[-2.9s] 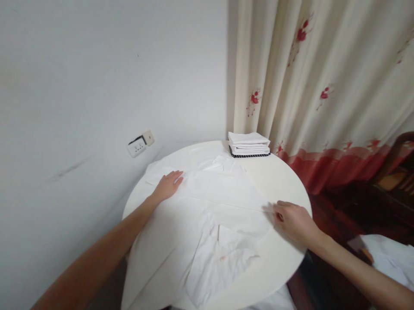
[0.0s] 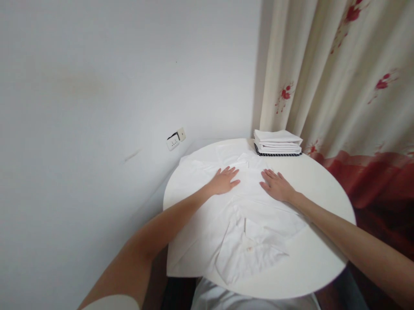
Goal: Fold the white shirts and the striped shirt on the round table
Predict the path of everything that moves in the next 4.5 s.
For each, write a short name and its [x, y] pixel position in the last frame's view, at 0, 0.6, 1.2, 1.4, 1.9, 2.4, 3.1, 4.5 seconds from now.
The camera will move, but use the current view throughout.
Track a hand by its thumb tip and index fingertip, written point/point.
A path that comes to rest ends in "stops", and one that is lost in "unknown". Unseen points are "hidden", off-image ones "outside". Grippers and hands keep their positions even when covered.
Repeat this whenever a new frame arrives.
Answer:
left hand: [237, 181]/[238, 171] [204, 173]/[204, 166] [203, 172]/[203, 166] [203, 172]/[203, 166] [203, 173]/[204, 166] [215, 201]/[222, 192] [208, 228]/[214, 211] [184, 271]/[193, 260]
right hand: [262, 183]/[262, 173] [262, 183]/[262, 174] [268, 177]/[266, 167] [264, 186]/[260, 175] [291, 210]/[280, 195] [301, 184]/[288, 172] [270, 202]/[259, 193] [309, 250]/[292, 235]

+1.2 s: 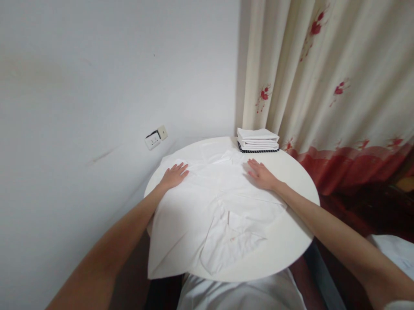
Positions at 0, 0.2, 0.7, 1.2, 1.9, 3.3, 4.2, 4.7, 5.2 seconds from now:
white shirt: [215, 207] [215, 206] [216, 204] [216, 202] [220, 200] [220, 204] [217, 195] stops
left hand: [187, 171]/[187, 165] [187, 171]/[187, 165] [187, 172]/[187, 166] [199, 198]/[206, 189] [192, 225]/[199, 209] [166, 272]/[176, 258] [204, 227]/[204, 214] [200, 232]/[200, 219] [160, 272]/[158, 275]
right hand: [250, 172]/[248, 163] [246, 181]/[243, 171] [269, 200]/[260, 188] [277, 176]/[266, 166] [251, 195]/[242, 187] [284, 233]/[270, 222] [247, 203]/[242, 197] [269, 204]/[268, 206] [278, 202]/[280, 206]

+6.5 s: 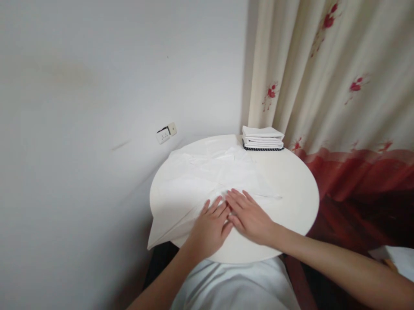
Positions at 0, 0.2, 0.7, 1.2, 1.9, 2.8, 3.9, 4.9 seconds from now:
white shirt: [210, 185] [211, 183] [210, 187] [216, 186] [214, 186] [213, 188] [213, 194] [214, 205]
left hand: [229, 224]/[234, 206] [225, 223]/[233, 206] [227, 225]/[234, 206] [231, 231]/[233, 207] [157, 246]/[174, 232] [158, 246]/[173, 236] [140, 251]/[154, 243] [112, 264]/[122, 262]
right hand: [234, 215]/[227, 197] [233, 220]/[231, 197] [268, 213]/[266, 192] [242, 221]/[234, 198] [238, 224]/[229, 201] [278, 205]/[266, 203] [295, 209]/[282, 205] [313, 215]/[300, 216]

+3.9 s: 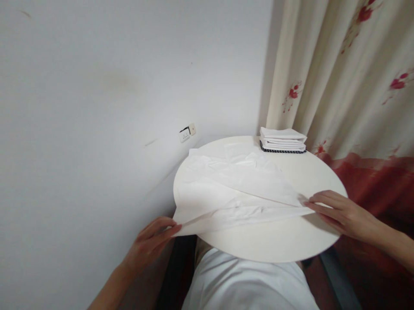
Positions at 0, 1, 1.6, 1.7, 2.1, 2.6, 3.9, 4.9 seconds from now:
white shirt: [233, 189] [235, 200] [231, 179] stops
left hand: [169, 234]/[180, 228] [149, 240]/[157, 240] [185, 169]/[183, 175] [189, 169]/[187, 175] [194, 171]/[189, 177] [223, 164]/[221, 169] [194, 174]/[191, 178] [172, 196]/[172, 193]
right hand: [319, 213]/[304, 207] [342, 219]/[326, 220] [273, 159]/[275, 163] [269, 161]/[272, 164] [264, 165]/[269, 168] [263, 164]/[266, 167] [267, 167]/[268, 170] [280, 180]/[280, 177]

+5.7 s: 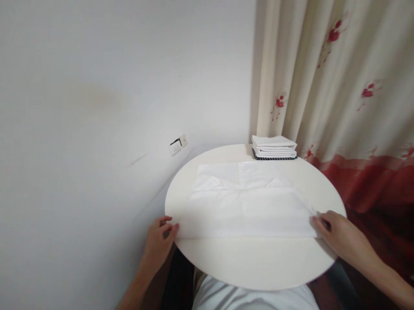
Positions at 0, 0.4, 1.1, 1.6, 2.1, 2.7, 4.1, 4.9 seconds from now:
left hand: [179, 222]/[175, 232] [218, 207]/[221, 197] [248, 206]/[249, 191] [248, 206]/[249, 192] [244, 205]/[248, 192] [195, 198]/[196, 187] [196, 188]/[193, 192] [242, 210]/[245, 196]
right hand: [313, 219]/[320, 231] [276, 203]/[270, 192] [269, 186]/[272, 192] [282, 189]/[288, 191] [248, 200]/[245, 187] [295, 198]/[297, 187] [289, 182]/[291, 186] [253, 205]/[250, 191]

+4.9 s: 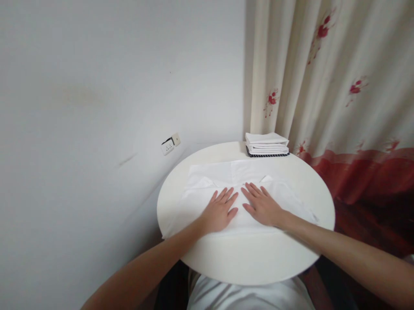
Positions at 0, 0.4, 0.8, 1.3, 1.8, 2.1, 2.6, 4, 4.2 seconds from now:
left hand: [236, 209]/[238, 194] [187, 213]/[188, 200] [238, 200]/[241, 188] [188, 193]/[189, 185] [185, 186]/[187, 187] [191, 190]/[189, 192] [191, 189]/[191, 189] [173, 237]/[185, 222] [170, 234]/[183, 225]
right hand: [246, 204]/[244, 189] [290, 196]/[292, 186] [239, 196]/[237, 183] [291, 186]/[289, 182] [283, 180]/[278, 177] [278, 181]/[277, 184] [281, 181]/[281, 183] [307, 228]/[292, 217] [309, 224]/[295, 215]

